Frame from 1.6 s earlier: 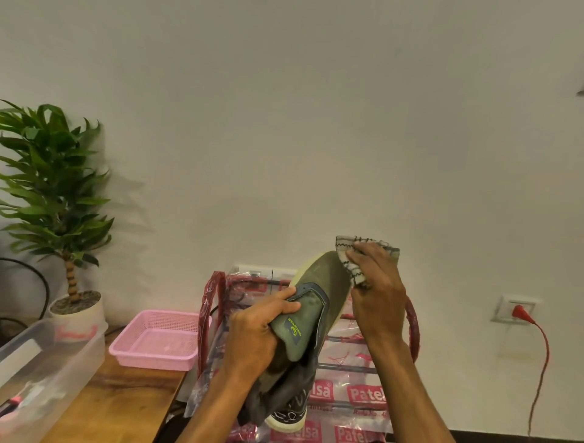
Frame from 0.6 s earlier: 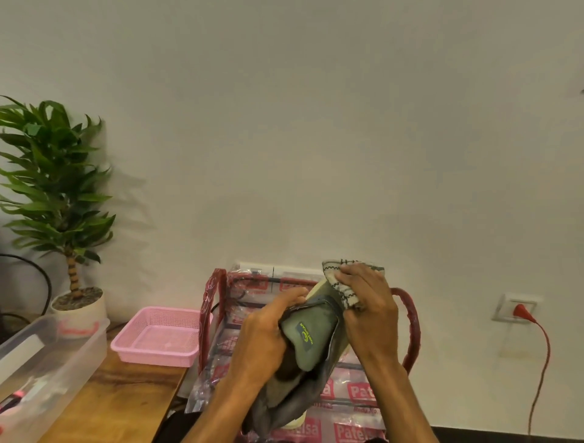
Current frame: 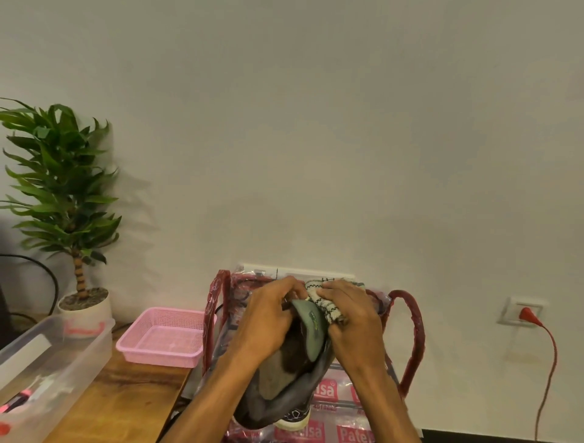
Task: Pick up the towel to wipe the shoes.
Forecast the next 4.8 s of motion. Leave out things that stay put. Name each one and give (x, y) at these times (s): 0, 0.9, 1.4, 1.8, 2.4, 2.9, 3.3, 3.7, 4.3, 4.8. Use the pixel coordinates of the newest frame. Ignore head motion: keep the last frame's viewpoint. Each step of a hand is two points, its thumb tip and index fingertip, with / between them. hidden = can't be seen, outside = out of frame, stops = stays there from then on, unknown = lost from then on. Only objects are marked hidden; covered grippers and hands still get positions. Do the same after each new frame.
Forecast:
grey-green sneaker: (297, 352) (304, 344) (301, 329) (302, 340) (301, 353) (296, 329) (291, 348) (289, 353) (289, 357) (297, 354)
white checked towel: (327, 297) (343, 298) (340, 293) (339, 291) (322, 299) (315, 308) (319, 310) (315, 306) (316, 308) (323, 294)
left hand: (297, 305)/(305, 301) (306, 298)/(304, 305) (287, 290)/(291, 289) (291, 297)/(305, 291) (285, 301)/(293, 294) (294, 292)/(290, 289) (286, 298)/(281, 270) (295, 300)/(294, 275) (303, 305)/(300, 279) (295, 310)/(296, 274)
right hand: (331, 319)/(318, 290) (350, 323)/(338, 286) (345, 319)/(333, 284) (342, 313)/(335, 278) (336, 321)/(315, 289) (317, 323)/(306, 299) (329, 333)/(313, 298) (324, 333)/(309, 293) (325, 339)/(310, 299) (327, 316)/(320, 278)

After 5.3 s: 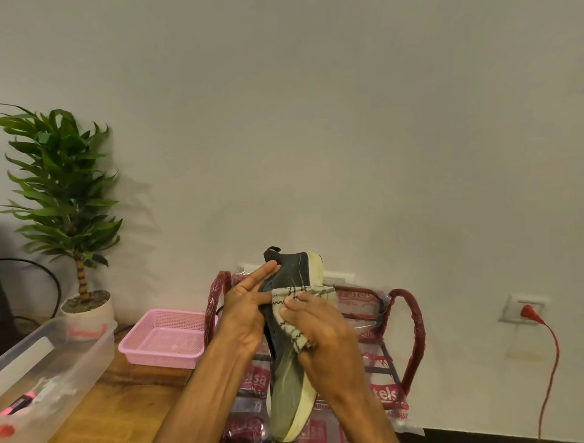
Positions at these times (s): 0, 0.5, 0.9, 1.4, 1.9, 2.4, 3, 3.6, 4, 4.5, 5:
grey-green sneaker: (288, 349) (291, 333) (292, 333) (297, 345) (299, 354) (301, 354) (276, 343) (277, 332) (297, 305) (289, 307) (289, 305)
white checked towel: (296, 309) (316, 308) (325, 282) (314, 270) (322, 269) (305, 290) (323, 291) (323, 291) (337, 281) (313, 297) (320, 292)
left hand: (283, 296)/(279, 265) (283, 297)/(278, 265) (280, 290)/(274, 261) (289, 297)/(284, 263) (294, 308)/(290, 272) (285, 294)/(295, 276) (286, 267)/(284, 275) (301, 279)/(290, 279) (295, 295)/(297, 278) (293, 295)/(296, 275) (286, 297)/(286, 279)
right hand: (287, 326)/(284, 307) (306, 327)/(304, 311) (333, 306)/(321, 270) (317, 291)/(305, 263) (324, 284)/(318, 260) (312, 319)/(294, 279) (326, 316)/(317, 279) (323, 310)/(315, 280) (341, 307)/(333, 269) (314, 306)/(305, 289) (318, 310)/(312, 275)

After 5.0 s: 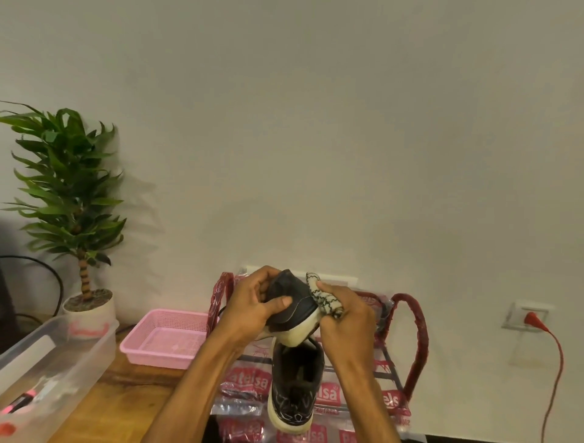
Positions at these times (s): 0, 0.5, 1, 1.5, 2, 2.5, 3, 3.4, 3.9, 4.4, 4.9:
grey-green sneaker: (293, 309) (291, 311) (300, 295) (304, 267) (319, 259) (324, 259) (326, 267) (334, 280) (338, 271) (352, 296) (353, 339)
white checked towel: (324, 296) (327, 303) (329, 305) (336, 302) (319, 291) (320, 303) (342, 299) (360, 276) (353, 274) (390, 304) (415, 337)
left hand: (290, 301)/(291, 282) (306, 307)/(300, 288) (287, 311)/(292, 300) (277, 305)/(292, 287) (281, 307)/(293, 304) (281, 313)/(290, 313) (289, 316)/(294, 319) (295, 326)/(304, 329) (296, 314)/(308, 318) (344, 344)/(348, 347) (375, 401)/(379, 381)
right hand: (322, 314)/(316, 278) (325, 322)/(320, 283) (327, 326)/(321, 289) (334, 325)/(335, 286) (313, 303)/(313, 284) (315, 315)/(316, 295) (340, 315)/(340, 287) (355, 293)/(360, 266) (354, 292)/(351, 261) (394, 313)/(388, 285) (418, 343)/(410, 318)

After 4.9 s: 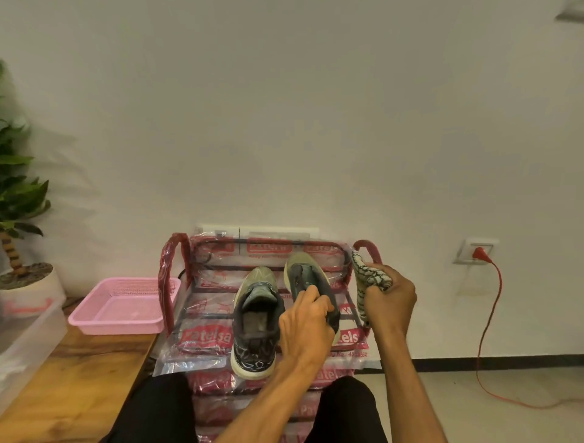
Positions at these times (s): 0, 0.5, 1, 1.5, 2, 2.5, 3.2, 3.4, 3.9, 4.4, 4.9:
grey-green sneaker: (308, 288) (324, 293) (330, 305) (332, 299) (332, 298) (320, 309) (325, 310) (320, 309) (278, 352) stops
white checked towel: (369, 279) (358, 298) (356, 298) (357, 299) (347, 309) (349, 314) (349, 310) (343, 309) (351, 291) (299, 270) (295, 280)
left hand: (331, 341)/(334, 323) (328, 327)/(330, 318) (313, 300)/(318, 284) (309, 293)/(314, 287) (314, 280)/(314, 276) (315, 290)/(311, 290) (314, 285)/(312, 286) (310, 286)/(309, 286) (292, 278)/(297, 264) (252, 304)/(245, 279) (245, 298)/(251, 273)
right hand: (371, 285)/(365, 262) (355, 303)/(352, 286) (352, 304)/(351, 287) (355, 306)/(352, 289) (348, 312)/(340, 299) (354, 315)/(347, 304) (352, 310)/(347, 301) (344, 310)/(340, 298) (350, 295)/(346, 283) (302, 279)/(291, 265) (297, 287)/(286, 271)

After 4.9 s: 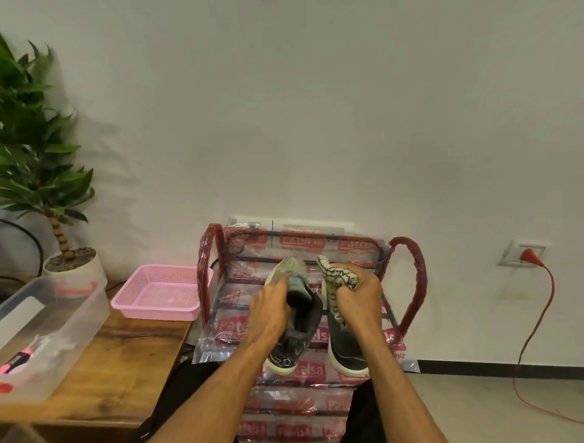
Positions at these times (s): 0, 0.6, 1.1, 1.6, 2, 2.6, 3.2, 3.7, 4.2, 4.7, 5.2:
grey-green sneaker with white scribbles: (296, 315) (286, 274) (291, 270) (305, 276) (313, 276) (308, 263) (314, 263) (306, 261) (302, 260) (304, 275) (310, 275)
white checked towel: (337, 278) (315, 250) (313, 249) (316, 254) (326, 250) (305, 251) (300, 251) (332, 238) (327, 244) (308, 254) (317, 246)
left hand: (282, 292)/(288, 267) (266, 272)/(278, 248) (272, 259)/(282, 236) (286, 254)/(290, 248) (293, 249)/(295, 249) (275, 249)/(281, 230) (281, 252)/(282, 235) (272, 253)/(280, 226) (275, 246)/(281, 220) (277, 253)/(295, 236) (275, 255)/(287, 237)
right hand: (338, 284)/(328, 268) (326, 279)/(314, 236) (317, 280)/(308, 237) (316, 270)/(312, 242) (330, 271)/(320, 241) (315, 279)/(298, 245) (301, 263)/(289, 247) (340, 258)/(326, 228) (326, 270)/(320, 228) (314, 273)/(297, 236) (320, 264)/(310, 239)

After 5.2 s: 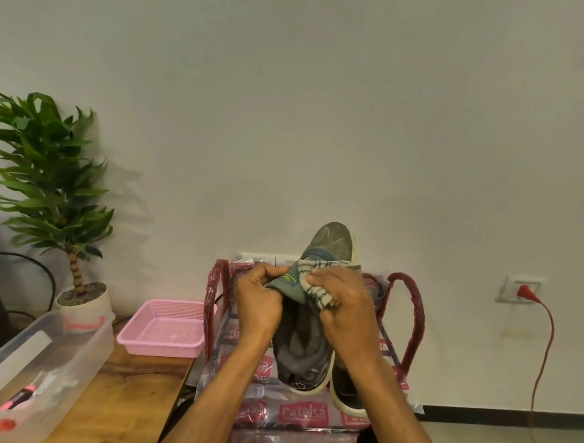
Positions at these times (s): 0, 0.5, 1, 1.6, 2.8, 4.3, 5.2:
grey-green sneaker with white scribbles: (310, 306) (307, 305) (310, 298) (304, 305) (306, 306) (305, 301) (282, 304)
white checked towel: (318, 281) (332, 278) (350, 280) (320, 290) (319, 283) (336, 289) (318, 272)
left hand: (279, 289)/(290, 272) (277, 293)/(292, 276) (295, 291)/(296, 282) (308, 283)/(306, 281) (278, 288)/(290, 272) (277, 305)/(293, 284) (263, 289)/(267, 271)
right hand: (320, 297)/(311, 275) (337, 304)/(324, 266) (352, 307)/(345, 264) (322, 309)/(311, 278) (320, 300)/(313, 277) (325, 306)/(336, 271) (323, 302)/(316, 255)

